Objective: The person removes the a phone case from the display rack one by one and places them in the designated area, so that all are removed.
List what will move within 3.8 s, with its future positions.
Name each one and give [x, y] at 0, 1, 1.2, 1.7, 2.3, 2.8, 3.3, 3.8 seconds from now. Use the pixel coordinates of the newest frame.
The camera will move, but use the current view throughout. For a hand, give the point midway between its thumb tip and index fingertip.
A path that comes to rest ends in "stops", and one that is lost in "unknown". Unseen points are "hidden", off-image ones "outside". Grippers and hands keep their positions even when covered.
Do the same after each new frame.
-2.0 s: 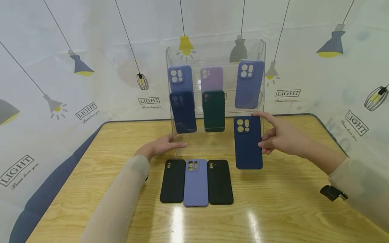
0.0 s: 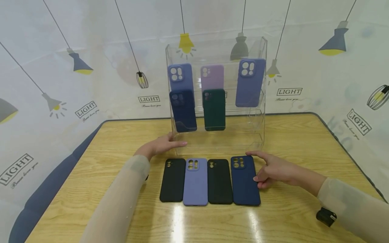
right hand: [248, 163] [248, 164] [249, 161] [242, 149] [230, 118] [221, 96] [219, 97] [222, 102]

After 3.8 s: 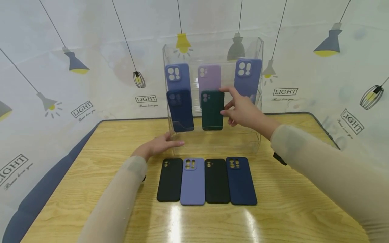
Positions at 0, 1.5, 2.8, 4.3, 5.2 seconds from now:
dark green phone case: [212, 110] [212, 110] [245, 141] [268, 181] [263, 185]
right hand: [219, 102] [217, 102] [251, 126] [266, 165] [268, 160]

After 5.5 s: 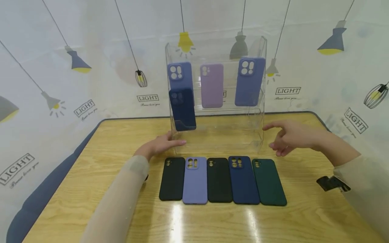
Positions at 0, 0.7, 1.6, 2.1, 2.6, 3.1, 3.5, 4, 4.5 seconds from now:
navy blue phone case: [183, 110] [183, 110] [182, 110] [182, 111] [182, 111] [186, 106] [197, 100] [221, 102] [256, 113]
right hand: [262, 136] [198, 92] [189, 100] [189, 102] [189, 102] [195, 98] [206, 92] [232, 93] [268, 102]

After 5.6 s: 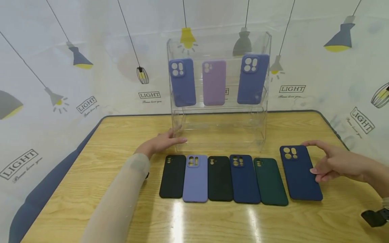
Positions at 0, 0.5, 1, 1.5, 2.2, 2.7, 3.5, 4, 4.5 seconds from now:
navy blue phone case: [300, 172] [300, 178] [299, 179] stops
right hand: [300, 153] [299, 159] [298, 161] [297, 161] [297, 161] [293, 123] [264, 61] [256, 65] [249, 70]

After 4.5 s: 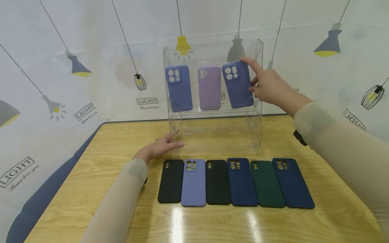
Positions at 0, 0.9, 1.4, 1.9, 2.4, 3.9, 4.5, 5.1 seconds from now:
periwinkle blue phone case: [238, 84] [240, 82] [249, 68] [262, 70] [290, 96] [322, 186] [324, 203] [324, 203]
right hand: [243, 75] [245, 74] [257, 62] [270, 64] [299, 85] [320, 166] [312, 156] [254, 131]

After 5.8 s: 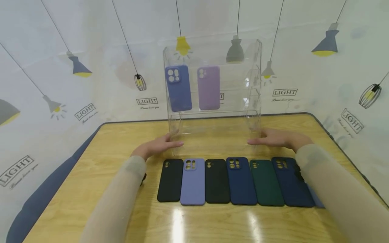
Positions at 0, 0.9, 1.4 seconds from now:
left hand: [182, 134] [172, 72] [183, 69]

